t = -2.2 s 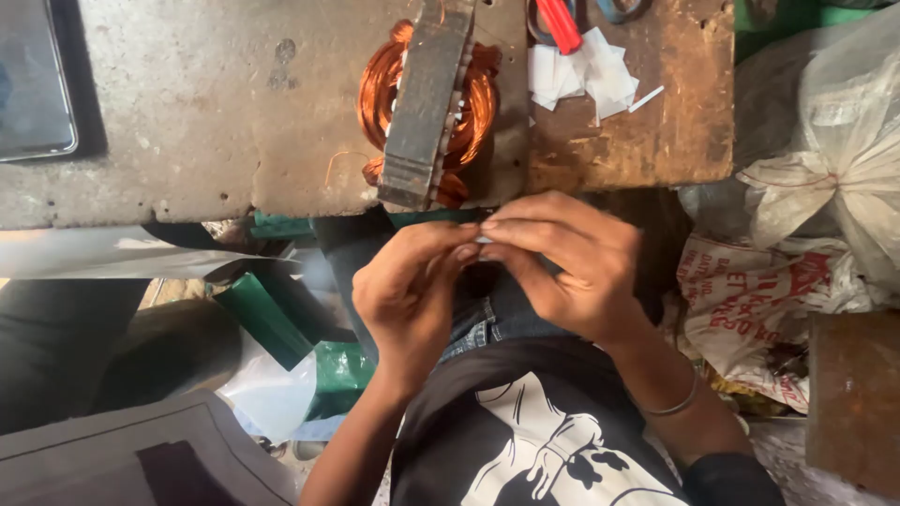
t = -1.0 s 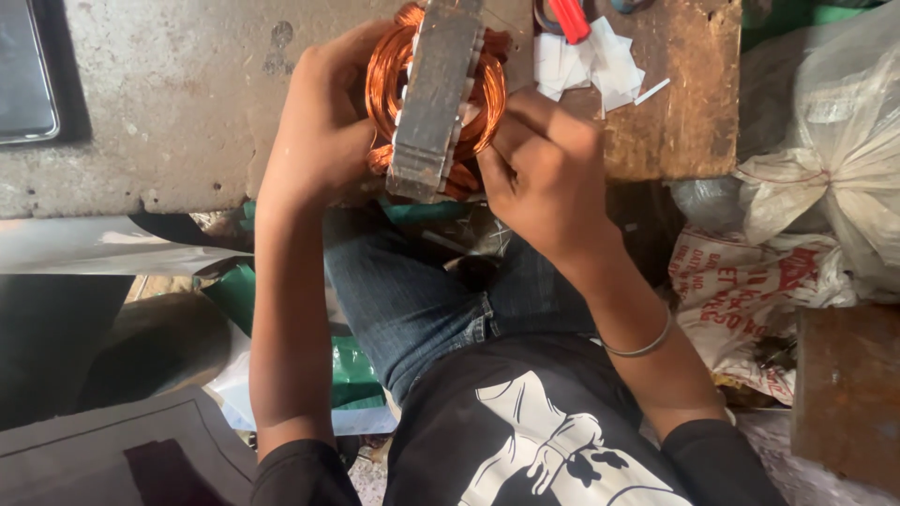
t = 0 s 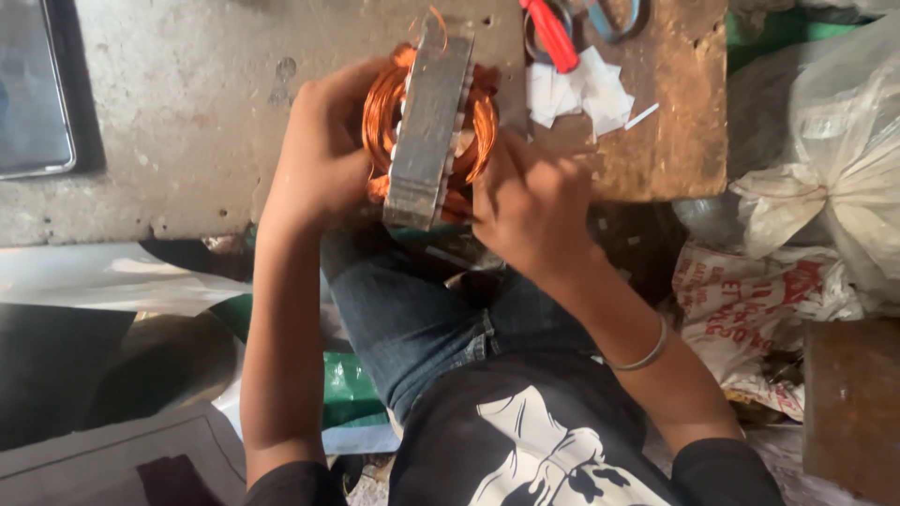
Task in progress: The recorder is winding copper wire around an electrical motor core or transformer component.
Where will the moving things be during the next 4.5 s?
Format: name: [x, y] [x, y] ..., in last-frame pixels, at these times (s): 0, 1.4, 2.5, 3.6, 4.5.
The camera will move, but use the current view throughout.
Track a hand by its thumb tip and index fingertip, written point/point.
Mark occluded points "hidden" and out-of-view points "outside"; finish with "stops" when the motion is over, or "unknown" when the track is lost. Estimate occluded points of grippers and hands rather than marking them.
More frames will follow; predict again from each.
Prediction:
motor stator with copper windings: [429, 124] [426, 121] [422, 126] [420, 119] [410, 130]
left hand: [422, 133]/[416, 67] [416, 141]/[418, 77] [417, 133]/[415, 49] [413, 139]/[418, 54] [428, 143]/[420, 73]
right hand: [479, 168]/[482, 137] [489, 155]/[488, 142] [505, 141]/[496, 144] [498, 147]/[483, 142] [477, 176]/[473, 153]

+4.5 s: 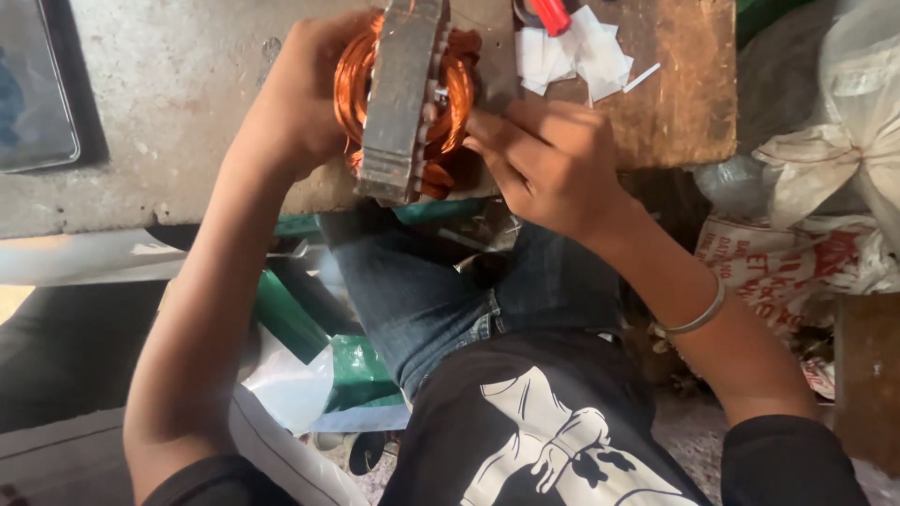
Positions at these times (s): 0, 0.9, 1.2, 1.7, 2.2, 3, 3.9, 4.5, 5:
motor stator with copper windings: [404, 96] [420, 77] [425, 93] [418, 72] [417, 69] [403, 67] [405, 76] [407, 86] [398, 91]
left hand: [424, 109]/[414, 36] [450, 186]/[386, 129] [410, 24]/[377, 56] [419, 8]/[384, 13] outside/[372, 2] [366, 96]/[398, 31] [381, 93]/[386, 64] [382, 110]/[395, 64] [326, 81]/[389, 94]
right hand: [475, 143]/[470, 117] [549, 195]/[544, 172] [516, 198]/[511, 179] [447, 178]/[457, 116] [445, 173]/[431, 112] [455, 114]/[459, 86] [429, 136]/[457, 96] [501, 125]/[498, 103] [483, 133]/[472, 109]

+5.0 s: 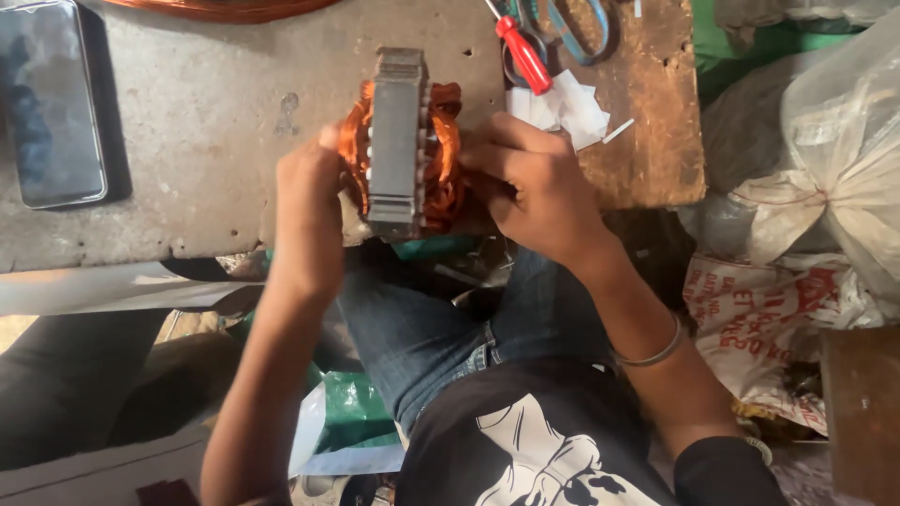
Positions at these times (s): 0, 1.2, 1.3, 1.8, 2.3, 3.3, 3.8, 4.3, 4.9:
motor stator with copper windings: [398, 143] [391, 130] [392, 127] [389, 127] [394, 131] [412, 134] [426, 131] [424, 129] [423, 121]
left hand: [336, 138]/[390, 145] [343, 73]/[362, 99] [342, 70]/[361, 103] [341, 69]/[365, 109] [347, 73]/[371, 102] [360, 152]/[389, 101] [381, 144]/[383, 129] [381, 148]/[379, 115] [380, 133]/[383, 119]
right hand: [475, 177]/[465, 157] [443, 190]/[437, 158] [454, 186]/[439, 150] [457, 196]/[450, 194] [452, 192]/[437, 165] [444, 198]/[440, 188] [474, 199]/[474, 197] [490, 183]/[484, 189] [487, 188]/[474, 172]

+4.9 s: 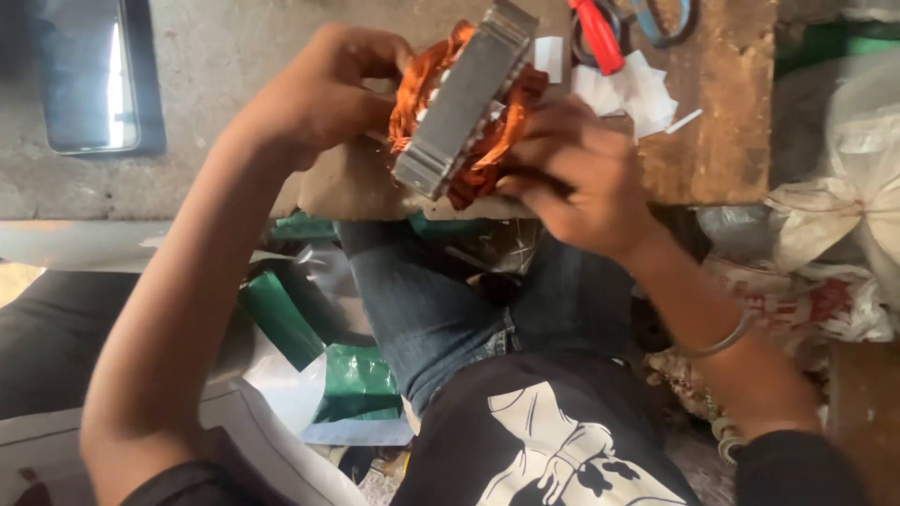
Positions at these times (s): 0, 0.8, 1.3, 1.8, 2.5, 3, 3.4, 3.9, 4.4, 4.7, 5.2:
motor stator with copper windings: [464, 103] [441, 114] [438, 111] [441, 118] [445, 120] [446, 117] [441, 120] [449, 123] [438, 119] stops
left hand: [416, 111]/[421, 97] [415, 109]/[447, 56] [414, 123]/[439, 59] [425, 136]/[445, 71] [465, 144]/[488, 82] [454, 139]/[474, 63] [450, 148]/[469, 72] [460, 151]/[482, 71] [433, 138]/[448, 70] [415, 111]/[438, 59] [398, 120]/[425, 59]
right hand: [523, 180]/[513, 162] [486, 162]/[485, 142] [510, 164]/[530, 149] [487, 159]/[483, 134] [523, 185]/[508, 183] [524, 205]/[533, 203] [530, 235]/[517, 163] [525, 216]/[577, 213] [526, 187]/[523, 181] [490, 142]/[490, 126] [493, 149]/[513, 138]

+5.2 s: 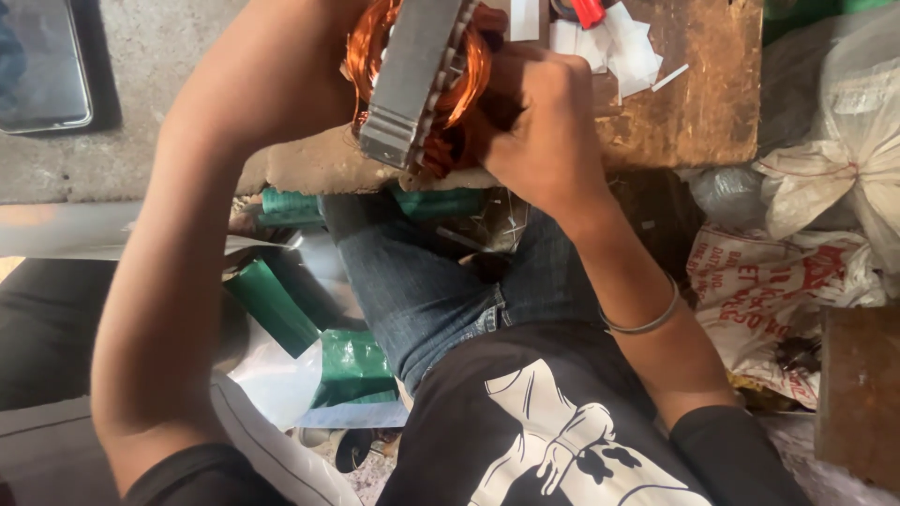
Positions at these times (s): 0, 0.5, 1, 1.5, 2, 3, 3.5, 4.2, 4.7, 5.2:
motor stator with copper windings: [419, 70] [420, 74] [415, 79] [411, 87] [409, 89] [403, 87] [418, 91] [418, 82] [425, 82] [431, 77]
right hand: [477, 106]/[497, 92] [470, 110]/[468, 75] [452, 115]/[459, 86] [466, 126]/[455, 62] [465, 128]/[460, 74] [462, 131]/[484, 95] [470, 154]/[469, 141] [474, 142]/[463, 107] [438, 142]/[458, 73] [478, 138]/[498, 112]

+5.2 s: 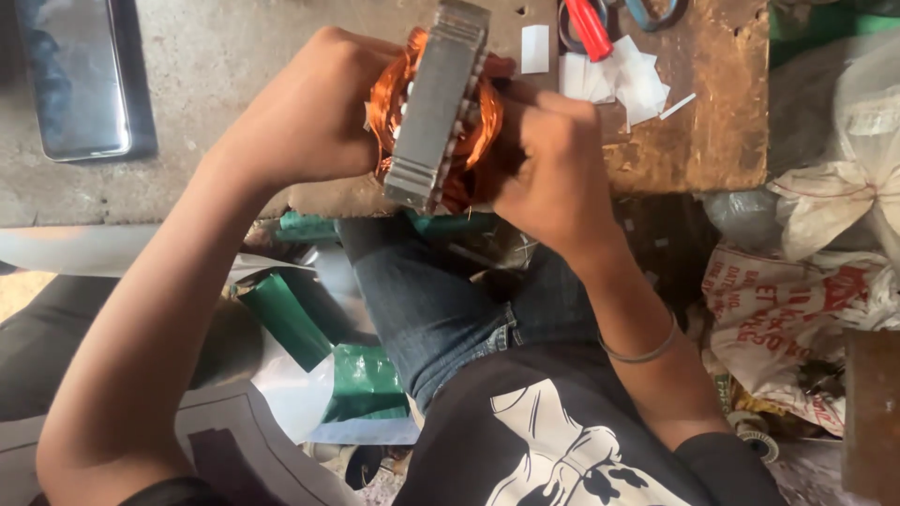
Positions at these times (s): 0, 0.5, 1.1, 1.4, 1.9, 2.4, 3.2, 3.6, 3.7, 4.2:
left hand: [400, 132]/[405, 96] [405, 131]/[405, 106] [419, 133]/[429, 76] [432, 139]/[454, 72] [432, 139]/[454, 79] [444, 156]/[461, 68] [420, 131]/[427, 97] [425, 125]/[438, 91] [434, 120]/[437, 90] [422, 113]/[420, 86]
right hand: [483, 164]/[501, 140] [494, 147]/[486, 119] [482, 141]/[471, 113] [527, 167]/[527, 146] [498, 200]/[494, 191] [497, 229]/[494, 183] [482, 216]/[466, 155] [491, 206]/[495, 154] [485, 219]/[473, 153] [504, 199]/[494, 180]

